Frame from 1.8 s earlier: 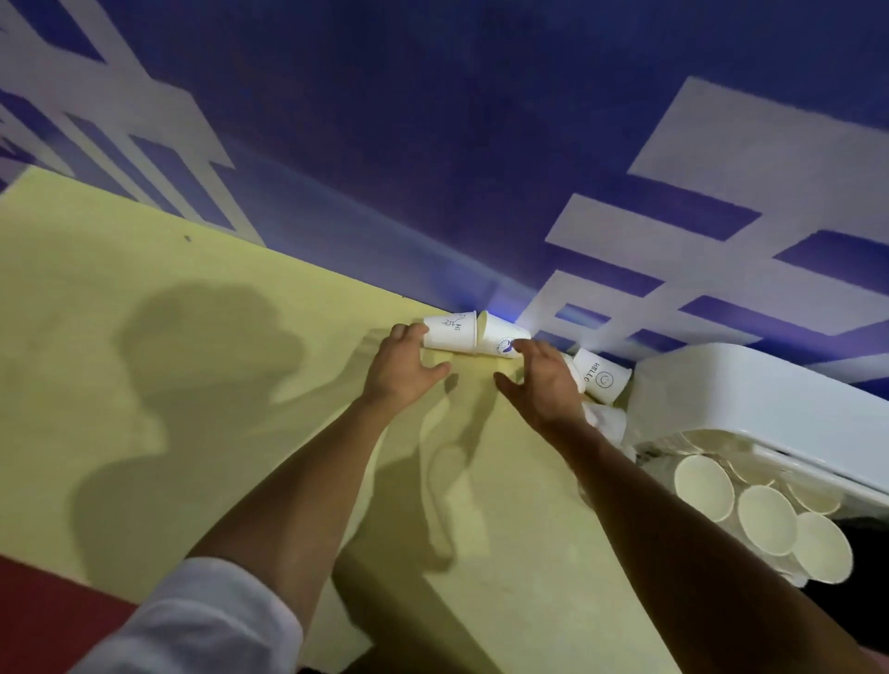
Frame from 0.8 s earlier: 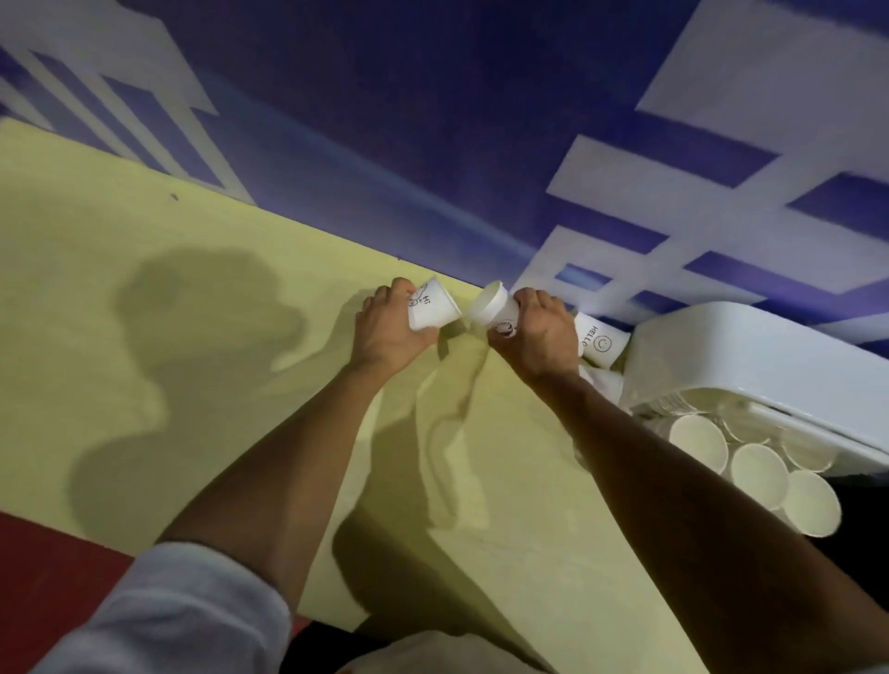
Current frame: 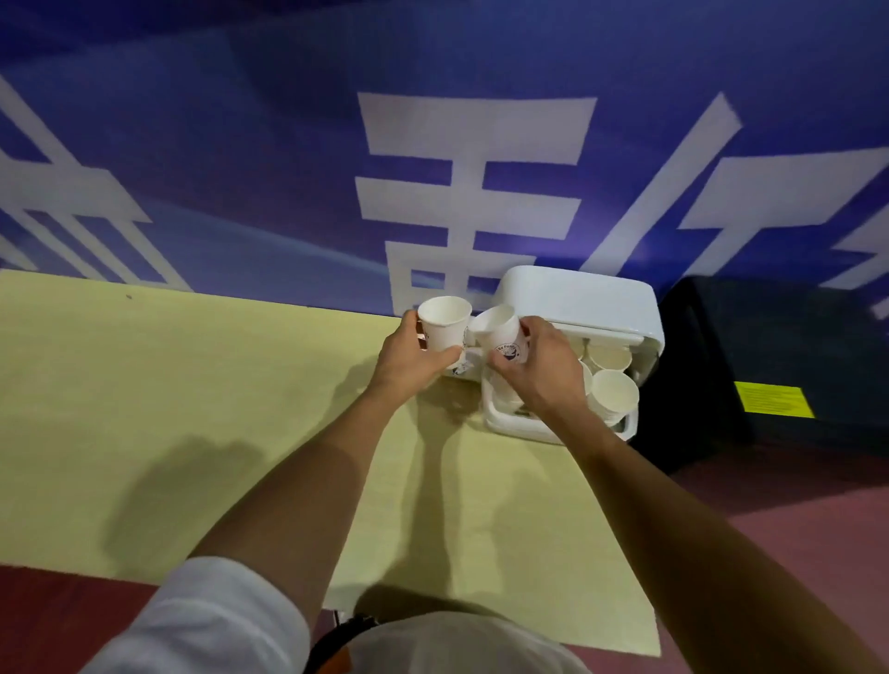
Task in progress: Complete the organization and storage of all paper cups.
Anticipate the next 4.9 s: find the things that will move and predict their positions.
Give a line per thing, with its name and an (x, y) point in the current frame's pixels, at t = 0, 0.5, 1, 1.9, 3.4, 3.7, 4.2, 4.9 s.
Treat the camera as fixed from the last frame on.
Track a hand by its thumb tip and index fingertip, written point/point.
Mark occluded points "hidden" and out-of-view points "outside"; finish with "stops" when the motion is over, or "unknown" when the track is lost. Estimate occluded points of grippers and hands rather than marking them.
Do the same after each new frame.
white paper cup with 'Hi' print: (444, 322) (573, 351) (586, 366) (574, 381) (562, 378) stops
white paper cup with blue logo: (501, 335) (632, 364) (629, 382) (610, 395) (618, 395) stops
white paper cup with 'Bear' print: (430, 336) (430, 336) (430, 336) (430, 336) (430, 336) (430, 336) (428, 332) (405, 334)
white paper cup with blue logo: (465, 364) (465, 364) (465, 364) (465, 364) (465, 364) (465, 364) (458, 353) (432, 346)
left hand: (460, 349)/(431, 320) (595, 379)/(560, 330) (598, 392)/(568, 352) (582, 395)/(559, 354) (410, 366)/(394, 344) (416, 368)/(397, 350) (429, 351)/(415, 336) (405, 353)/(392, 339)
right hand: (489, 351)/(518, 327) (627, 388)/(650, 355) (622, 404)/(651, 371) (615, 402)/(631, 380) (426, 396)/(442, 376) (431, 392)/(455, 362) (439, 365)/(465, 342) (424, 356)/(426, 342)

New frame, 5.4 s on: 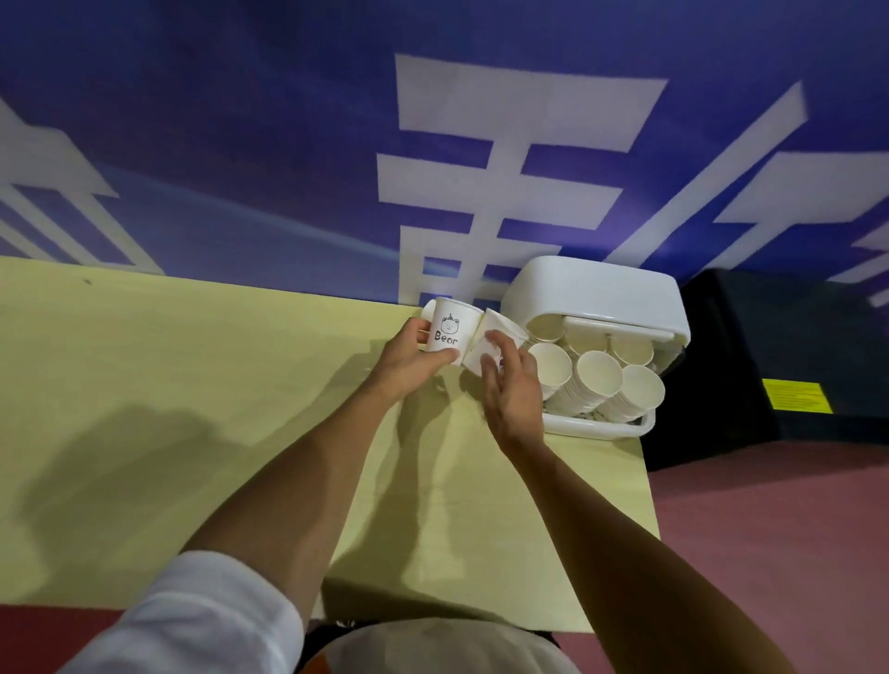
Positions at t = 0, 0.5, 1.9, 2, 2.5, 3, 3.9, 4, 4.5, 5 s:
white paper cup with 'Bear' print: (451, 329) (556, 333) (559, 361) (556, 362) (553, 388) hidden hidden hidden hidden hidden
white paper cup with blue logo: (495, 345) (605, 345) (624, 340) (616, 339) (574, 350) (557, 365) stops
left hand: (456, 352)/(435, 331) (566, 364)/(539, 328) (568, 388)/(542, 340) (566, 388)/(539, 341) (550, 384)/(526, 342) (533, 381)/(509, 343) (520, 377)/(497, 343) (519, 376)/(495, 343) (494, 375)/(471, 343) (438, 374)/(418, 348)
right hand: (488, 355)/(488, 335) (605, 354)/(619, 354) (611, 356)/(673, 322) (603, 358)/(664, 320) (570, 371)/(607, 328) (560, 383)/(597, 337) (557, 374)/(574, 354) (557, 374)/(573, 353) (519, 371)/(527, 345) (457, 372)/(471, 344)

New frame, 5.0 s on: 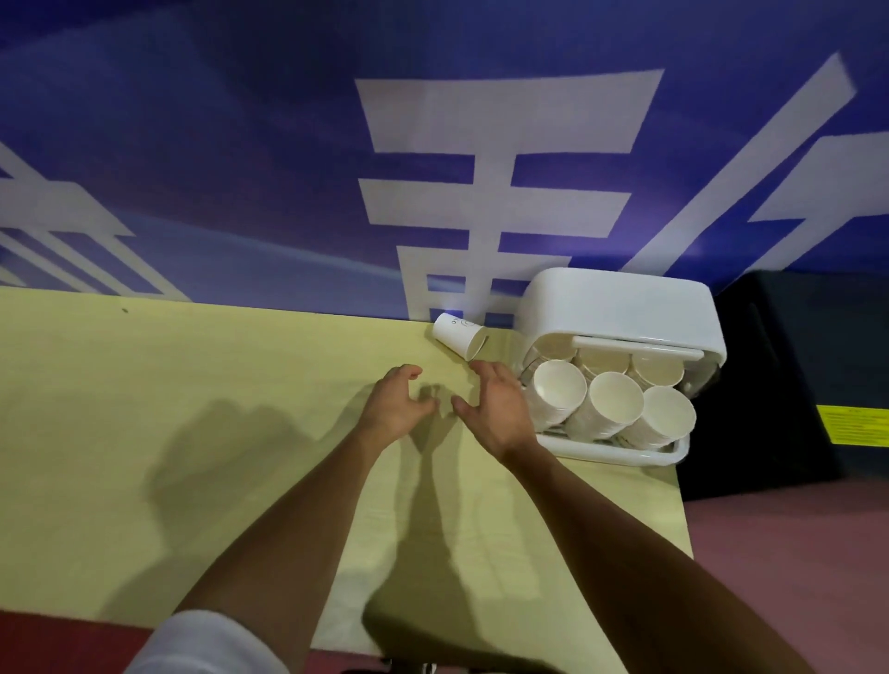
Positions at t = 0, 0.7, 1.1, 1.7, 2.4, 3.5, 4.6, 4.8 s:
white paper cup with 'HELLO' smiley: (460, 336) (454, 330) (442, 341) (448, 334) (620, 356) (672, 413) (666, 398) (667, 400)
left hand: (437, 400)/(419, 371) (432, 346)/(426, 321) (429, 358)/(424, 318) (446, 364)/(432, 328) (574, 383)/(550, 328) (591, 383)/(574, 335) (577, 410)/(539, 374) (577, 413)/(534, 381)
right hand: (454, 399)/(471, 368) (446, 356)/(476, 319) (439, 357)/(464, 325) (436, 347)/(464, 306) (606, 351)/(662, 305) (658, 426)/(685, 389) (646, 421)/(687, 376) (646, 424)/(690, 380)

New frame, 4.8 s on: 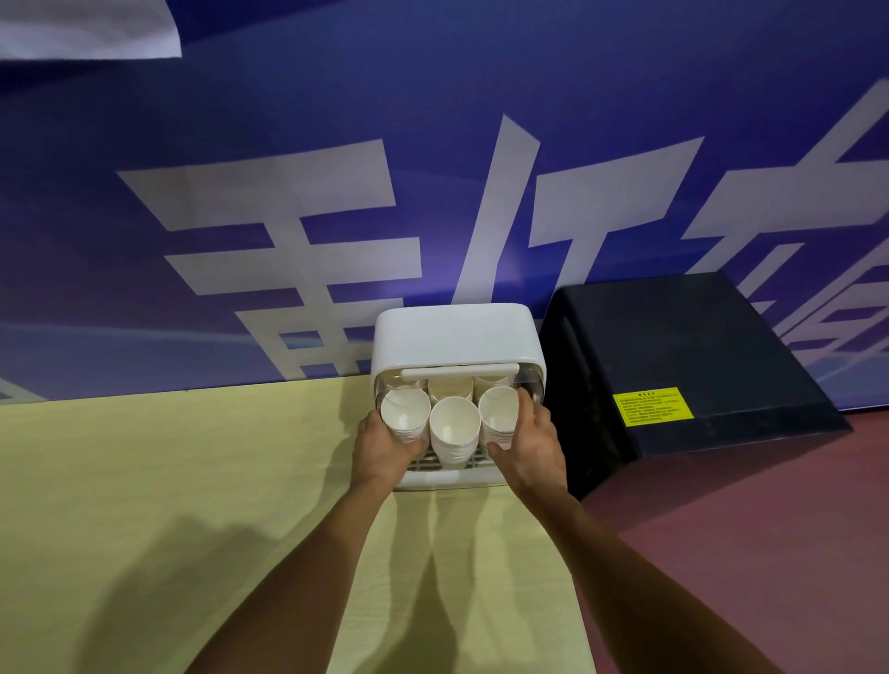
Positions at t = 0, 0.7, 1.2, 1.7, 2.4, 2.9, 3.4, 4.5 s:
clear cup cabinet lid with white handle: (460, 371) (460, 371) (460, 371) (460, 371) (451, 372) (449, 404) (448, 434) (461, 432)
left hand: (426, 443)/(389, 419) (425, 450)/(390, 418) (410, 442)/(388, 420) (421, 449)/(376, 401) (421, 383)/(409, 369) (419, 421)/(410, 404) (414, 447)/(412, 434) (413, 444)/(413, 434)
right hand: (487, 441)/(520, 392) (452, 453)/(464, 399) (446, 428)/(468, 381) (458, 440)/(475, 396) (481, 393)/(491, 362) (480, 434)/(495, 403) (483, 457)/(496, 428) (472, 485)/(467, 464)

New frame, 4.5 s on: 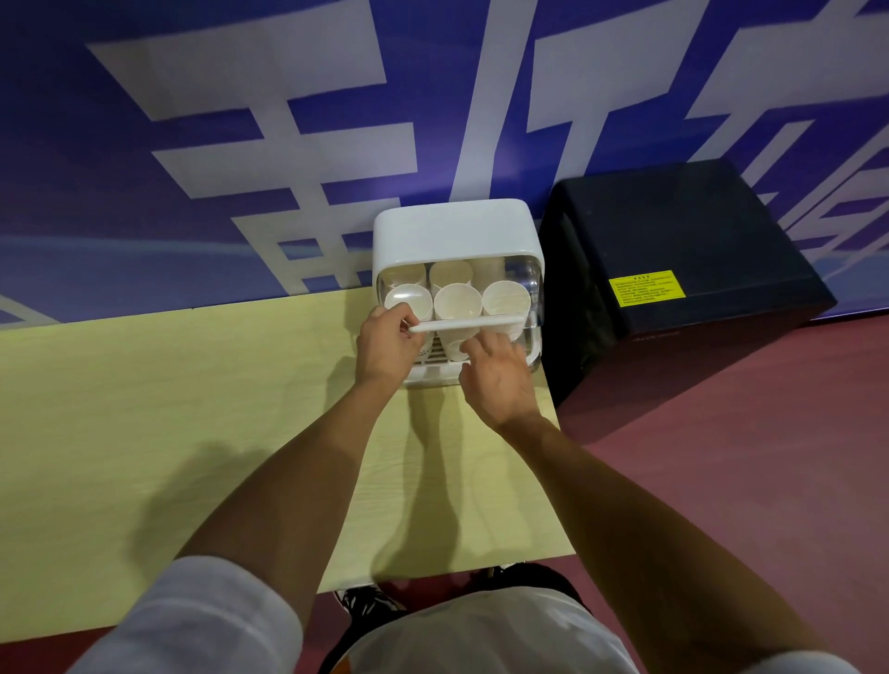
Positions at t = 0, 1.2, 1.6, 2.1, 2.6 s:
clear cup cabinet lid with white handle: (463, 324) (453, 348) (454, 354) (455, 360) (454, 364)
left hand: (417, 336)/(417, 326) (425, 353)/(416, 344) (412, 345)/(404, 345) (420, 342)/(398, 332) (415, 334)/(400, 304)
right hand: (475, 369)/(469, 352) (486, 344)/(504, 321) (498, 345)/(523, 304) (497, 342)/(522, 309) (494, 342)/(514, 309)

